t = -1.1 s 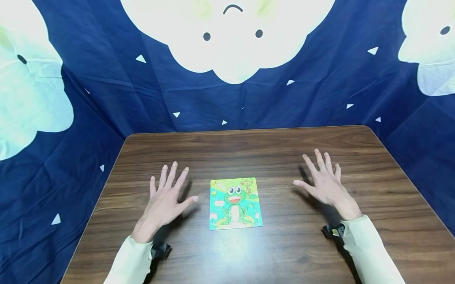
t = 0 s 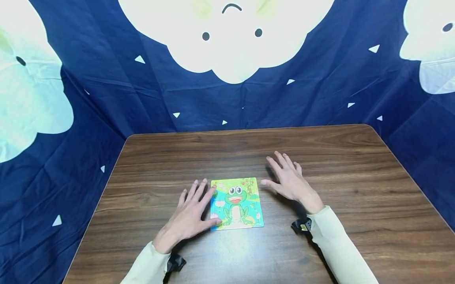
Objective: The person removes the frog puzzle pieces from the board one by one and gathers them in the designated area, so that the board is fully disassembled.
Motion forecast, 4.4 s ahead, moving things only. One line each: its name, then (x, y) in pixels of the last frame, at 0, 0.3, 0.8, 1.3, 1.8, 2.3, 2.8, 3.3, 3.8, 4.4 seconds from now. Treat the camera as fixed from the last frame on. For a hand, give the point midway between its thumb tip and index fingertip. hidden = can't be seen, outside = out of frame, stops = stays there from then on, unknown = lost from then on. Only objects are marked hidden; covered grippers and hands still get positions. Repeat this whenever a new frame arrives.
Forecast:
right hand: (259, 169) (253, 171) (234, 178) (219, 186) (214, 190) (211, 188) (208, 188) stops

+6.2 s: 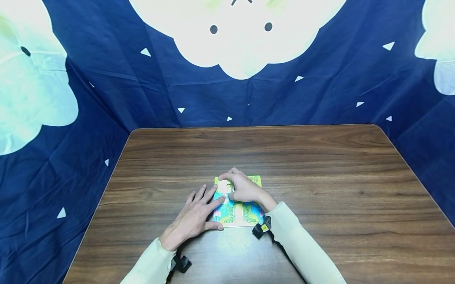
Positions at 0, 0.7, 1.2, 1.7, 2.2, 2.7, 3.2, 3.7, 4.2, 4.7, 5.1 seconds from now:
yellow-green and blue corner puzzle piece: (225, 186) (226, 186) (226, 186) (232, 184) (244, 180) (263, 175) (282, 173) (295, 171) (301, 172) stops
right hand: (217, 188) (216, 188) (217, 188) (221, 185) (233, 181) (255, 174) (274, 172) (288, 170) (294, 171) stops

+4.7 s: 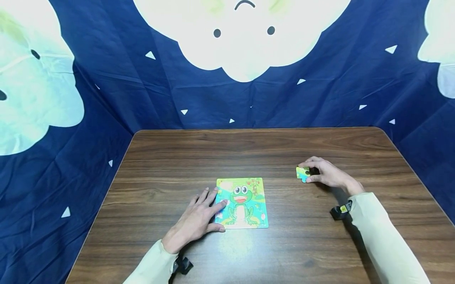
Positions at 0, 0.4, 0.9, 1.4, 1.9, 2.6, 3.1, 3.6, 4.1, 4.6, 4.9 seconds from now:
right hand: (297, 173) (297, 174) (297, 173) (297, 168) (283, 165) (255, 172) (242, 177) (232, 183) (227, 187) (224, 190) (224, 192)

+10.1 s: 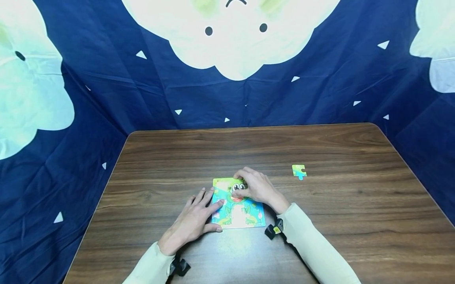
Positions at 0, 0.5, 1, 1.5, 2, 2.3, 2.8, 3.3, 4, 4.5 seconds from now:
puzzle piece with frog eyes: (239, 185) (238, 184) (247, 181) (263, 179) (288, 172) (303, 172) (319, 169) (325, 169) stops
right hand: (227, 187) (226, 185) (234, 182) (250, 179) (277, 173) (292, 172) (308, 169) (315, 169) stops

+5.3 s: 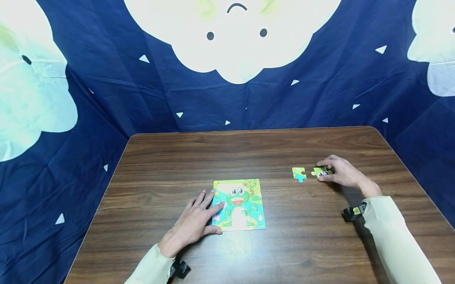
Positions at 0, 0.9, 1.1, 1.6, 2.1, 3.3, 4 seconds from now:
right hand: (312, 172) (276, 170) (265, 174) (244, 187) (239, 194) (238, 198) (239, 199)

